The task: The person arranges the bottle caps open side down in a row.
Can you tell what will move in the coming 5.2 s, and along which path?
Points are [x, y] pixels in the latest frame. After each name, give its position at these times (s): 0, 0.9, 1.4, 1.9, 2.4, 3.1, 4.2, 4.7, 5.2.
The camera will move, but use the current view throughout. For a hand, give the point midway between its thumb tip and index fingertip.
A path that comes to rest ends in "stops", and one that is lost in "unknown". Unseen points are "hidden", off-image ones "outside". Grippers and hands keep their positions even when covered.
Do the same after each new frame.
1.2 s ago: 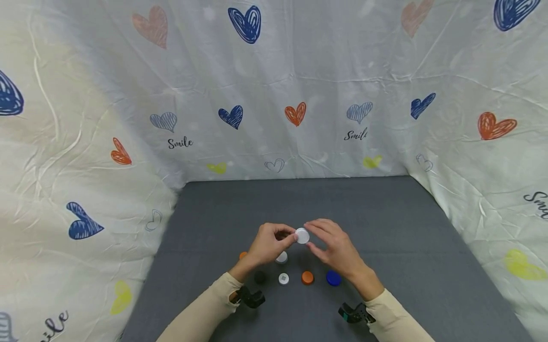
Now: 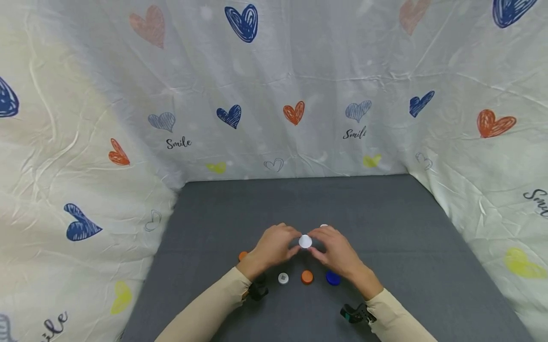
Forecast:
plain white bottle cap: [305, 241] [303, 255] stops
left hand: [299, 243] [295, 256] [294, 249] [308, 233] [317, 227] [319, 229] [320, 229] [317, 228] [313, 231]
right hand: [305, 244] [304, 256] [312, 247] [327, 230] [330, 228] [328, 230] [326, 228] [321, 229] [318, 231]

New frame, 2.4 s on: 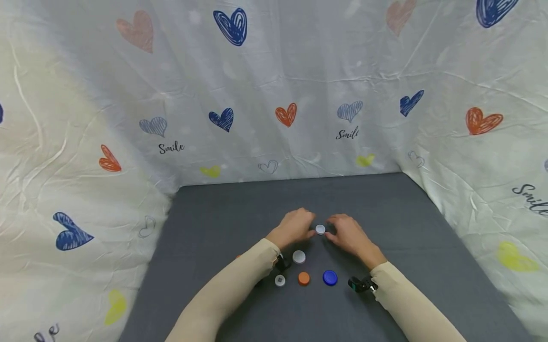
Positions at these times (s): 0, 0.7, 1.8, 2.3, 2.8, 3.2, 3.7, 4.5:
right hand: [325, 228] [323, 230] [320, 228] [316, 230] [313, 232] stops

